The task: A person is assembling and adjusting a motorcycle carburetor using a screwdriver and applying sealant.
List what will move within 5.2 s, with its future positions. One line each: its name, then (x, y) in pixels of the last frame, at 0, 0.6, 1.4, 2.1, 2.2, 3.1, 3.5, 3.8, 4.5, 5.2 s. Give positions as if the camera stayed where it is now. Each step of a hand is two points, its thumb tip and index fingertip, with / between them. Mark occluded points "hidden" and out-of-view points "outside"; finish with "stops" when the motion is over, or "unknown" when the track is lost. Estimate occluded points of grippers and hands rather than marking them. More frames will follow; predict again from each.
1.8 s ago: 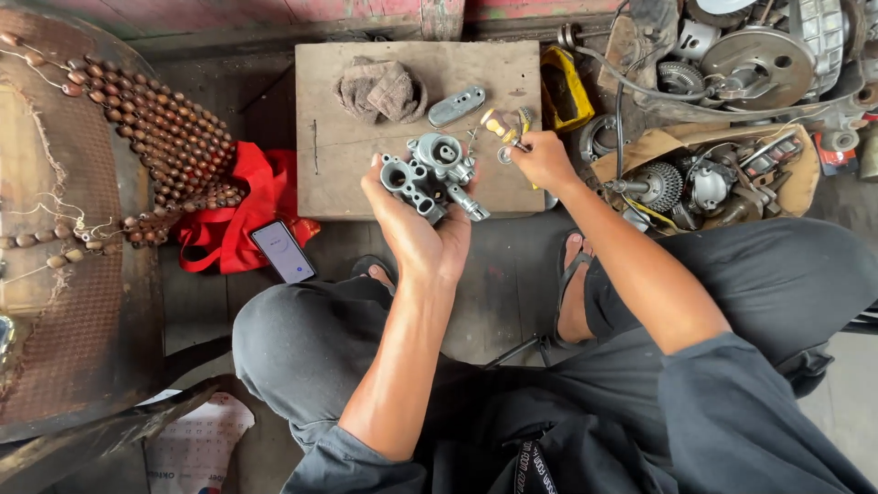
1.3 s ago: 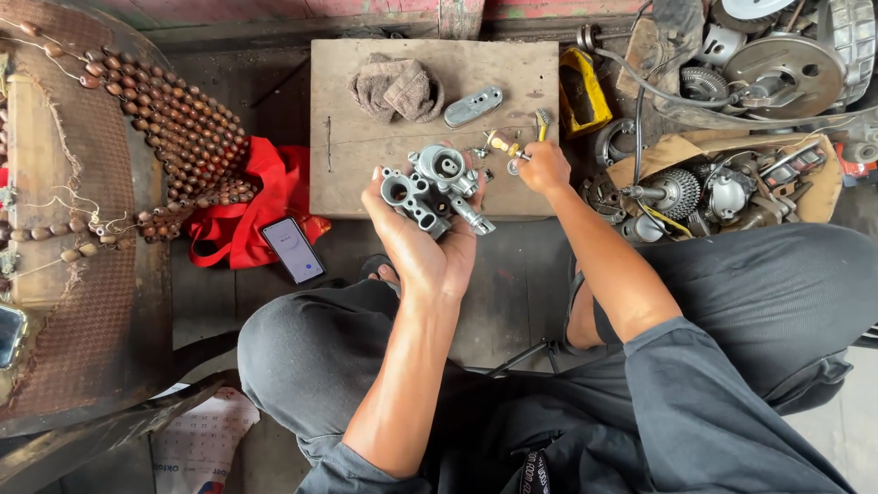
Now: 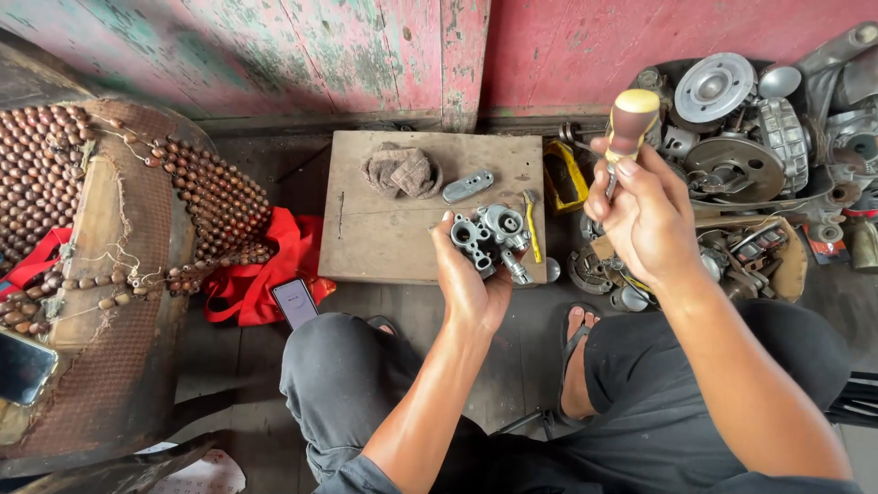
silver metal carburetor body: (490, 239) (524, 245) (529, 246) (521, 240) (519, 241) (514, 241) (517, 243) (520, 245) stops
yellow and brown handled screwdriver: (619, 154) (671, 170) (694, 191) (672, 201) (663, 201) (648, 215) (650, 219) (649, 222) (662, 211) (663, 208)
left hand: (446, 215)/(476, 217) (485, 210)/(515, 210) (490, 210)/(526, 207) (472, 212)/(503, 205) (469, 214)/(501, 207) (462, 223)/(491, 211) (465, 226)/(495, 214) (467, 225)/(496, 215) (475, 223)/(512, 213) (479, 219)/(516, 213)
right hand: (619, 165)/(596, 143) (698, 160)/(651, 145) (726, 185)/(676, 179) (651, 199)/(634, 197) (639, 203)/(632, 198) (623, 204)/(621, 219) (621, 209)/(629, 223) (617, 211)/(641, 241) (676, 206)/(660, 197) (683, 200)/(671, 187)

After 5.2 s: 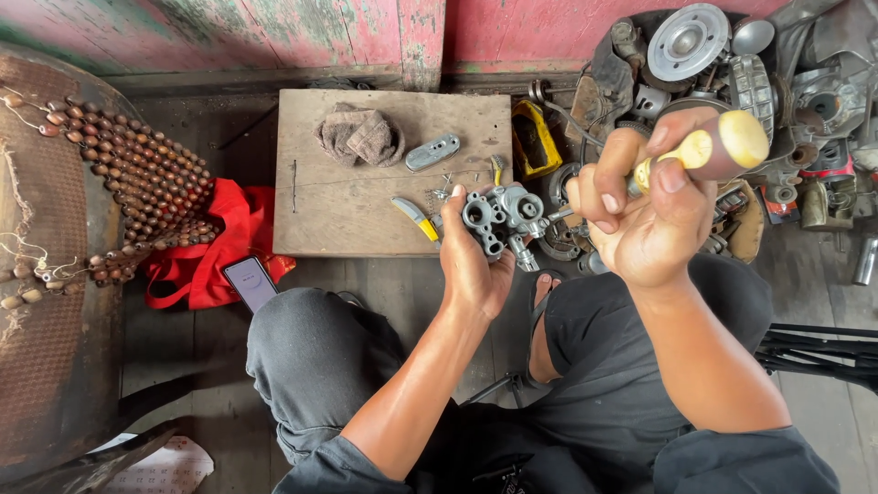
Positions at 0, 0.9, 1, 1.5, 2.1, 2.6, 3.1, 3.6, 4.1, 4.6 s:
silver metal carburetor body: (503, 222) (491, 218) stops
yellow and brown handled screwdriver: (645, 176) (604, 185) (593, 192) (577, 187) (575, 178) (579, 178) (573, 178) stops
left hand: (457, 192)/(494, 188) (444, 191)/(478, 187) (443, 191)/(476, 189) (442, 190)/(475, 190) (443, 189)/(476, 190) (441, 190)/(473, 197) (442, 186)/(474, 193) stops
right hand: (665, 166)/(653, 155) (581, 196)/(574, 177) (563, 207)/(579, 176) (535, 207)/(569, 182) (542, 192)/(551, 181) (545, 197)/(556, 177) (545, 195)/(546, 189) stops

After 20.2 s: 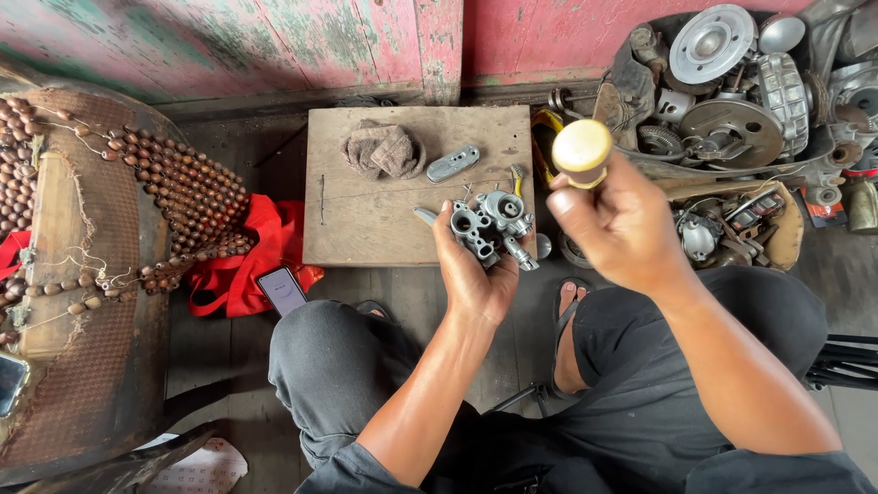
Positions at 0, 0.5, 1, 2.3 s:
yellow and brown handled screwdriver: (582, 170) (559, 198) (557, 203) (548, 205)
right hand: (563, 193)/(559, 182) (530, 220)/(534, 209) (534, 219)/(550, 224) (534, 224)/(536, 213)

